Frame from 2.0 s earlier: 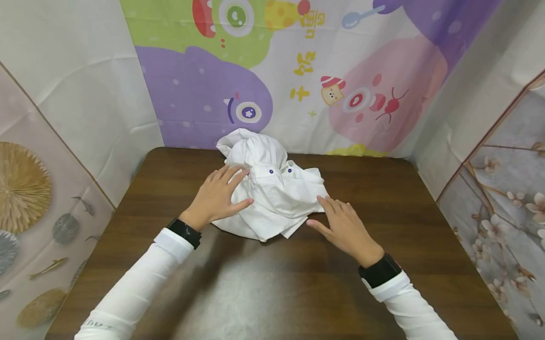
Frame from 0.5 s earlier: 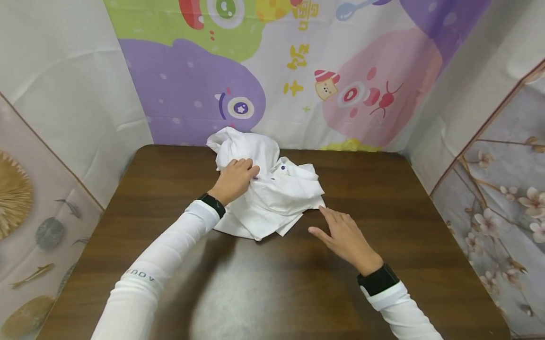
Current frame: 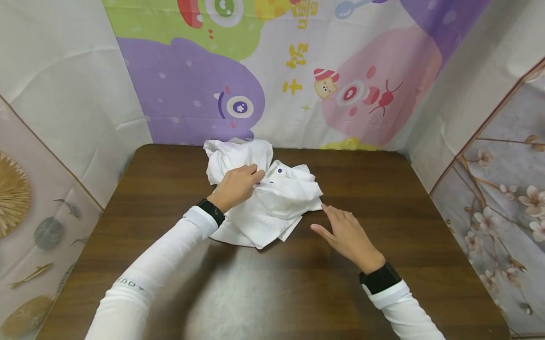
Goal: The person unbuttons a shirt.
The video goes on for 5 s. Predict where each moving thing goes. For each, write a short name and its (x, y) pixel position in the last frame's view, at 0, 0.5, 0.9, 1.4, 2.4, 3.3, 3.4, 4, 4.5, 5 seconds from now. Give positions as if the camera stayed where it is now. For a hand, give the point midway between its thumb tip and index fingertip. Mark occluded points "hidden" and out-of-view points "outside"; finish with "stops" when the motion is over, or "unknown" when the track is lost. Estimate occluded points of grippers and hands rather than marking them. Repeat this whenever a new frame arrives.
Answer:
white shirt with blue buttons: (264, 195) (265, 207) (265, 211) (258, 216) (257, 218) (260, 219) (260, 219) (262, 220) (260, 219) (256, 215)
left hand: (251, 179) (254, 199) (255, 219) (258, 244) (259, 254) (253, 163) (255, 162) (255, 180) (243, 186) (237, 158)
right hand: (313, 214) (312, 212) (311, 208) (301, 196) (299, 194) (290, 171) (292, 171) (297, 167) (297, 166) (295, 184)

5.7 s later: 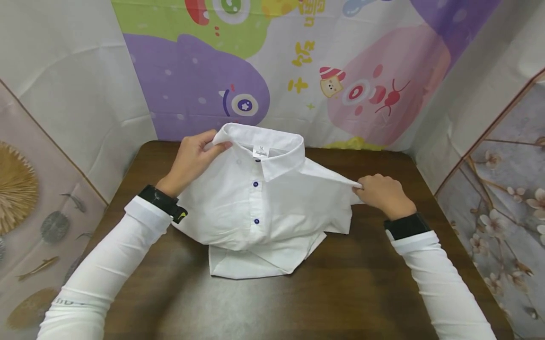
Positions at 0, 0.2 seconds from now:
right hand: (351, 191) (364, 195)

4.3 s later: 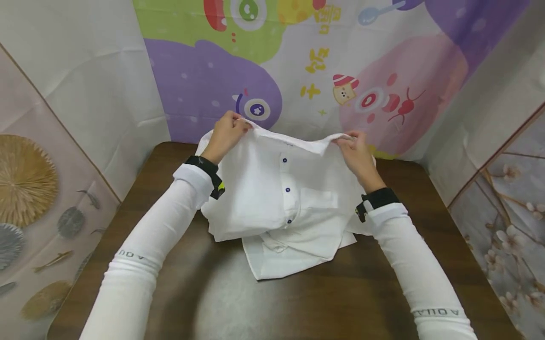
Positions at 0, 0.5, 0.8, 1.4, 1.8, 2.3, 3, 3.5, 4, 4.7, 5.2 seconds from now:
white shirt with blue buttons: (283, 200) (286, 206) (286, 206) (286, 206) (286, 207) (287, 208) (286, 210) (284, 212) (285, 213) (286, 214) (285, 233)
left hand: (244, 123) (251, 138) (242, 143) (214, 175) (216, 200) (214, 194) (209, 181) (209, 205) (203, 210) (206, 192) (203, 212)
right hand: (338, 138) (333, 151) (350, 155) (355, 196) (345, 213) (343, 213) (366, 193) (358, 210) (363, 230) (364, 213) (364, 226)

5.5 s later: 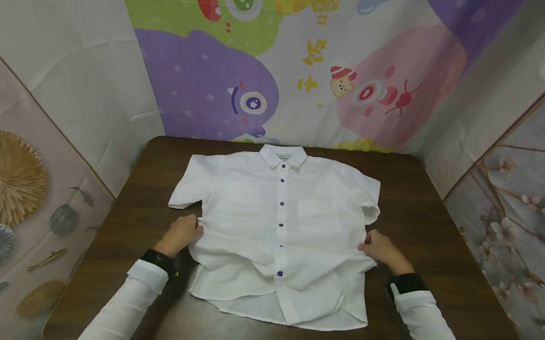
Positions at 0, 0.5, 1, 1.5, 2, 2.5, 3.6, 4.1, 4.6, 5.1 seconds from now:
left hand: (199, 224) (237, 214) (240, 211) (203, 213) (201, 252) (204, 245) (202, 257) (239, 244) (241, 237) (241, 235)
right hand: (358, 237) (320, 223) (315, 218) (356, 225) (356, 262) (344, 262) (360, 270) (317, 250) (314, 241) (316, 235)

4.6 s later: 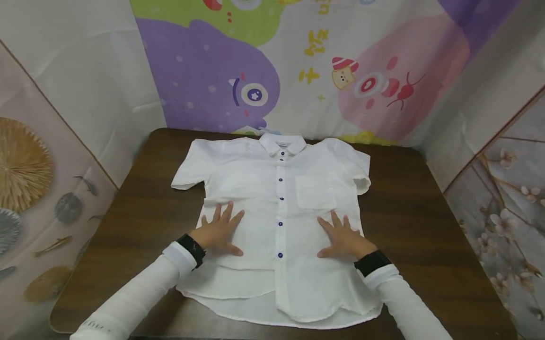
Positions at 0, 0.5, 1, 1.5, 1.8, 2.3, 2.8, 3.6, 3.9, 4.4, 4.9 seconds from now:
left hand: (242, 228) (242, 226) (258, 232) (266, 244) (268, 247) (269, 249) (272, 247) (284, 219) (287, 203) stops
right hand: (314, 232) (316, 227) (296, 226) (275, 255) (273, 260) (277, 260) (282, 254) (289, 224) (291, 210) (289, 203) (292, 205)

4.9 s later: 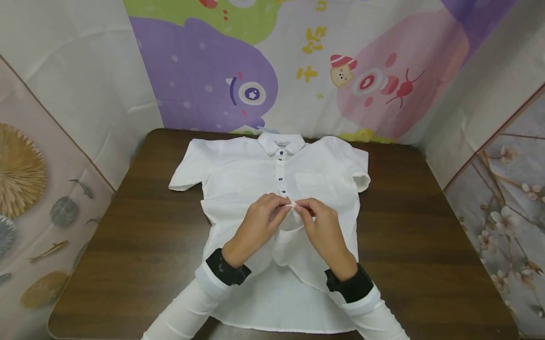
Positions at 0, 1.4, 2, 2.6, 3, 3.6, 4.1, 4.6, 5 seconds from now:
left hand: (287, 205) (289, 209) (289, 211) (288, 214) (287, 214) (277, 232) (271, 249) (269, 257) (269, 256)
right hand: (292, 206) (291, 206) (292, 207) (292, 207) (294, 207) (297, 227) (297, 257) (295, 252) (279, 233)

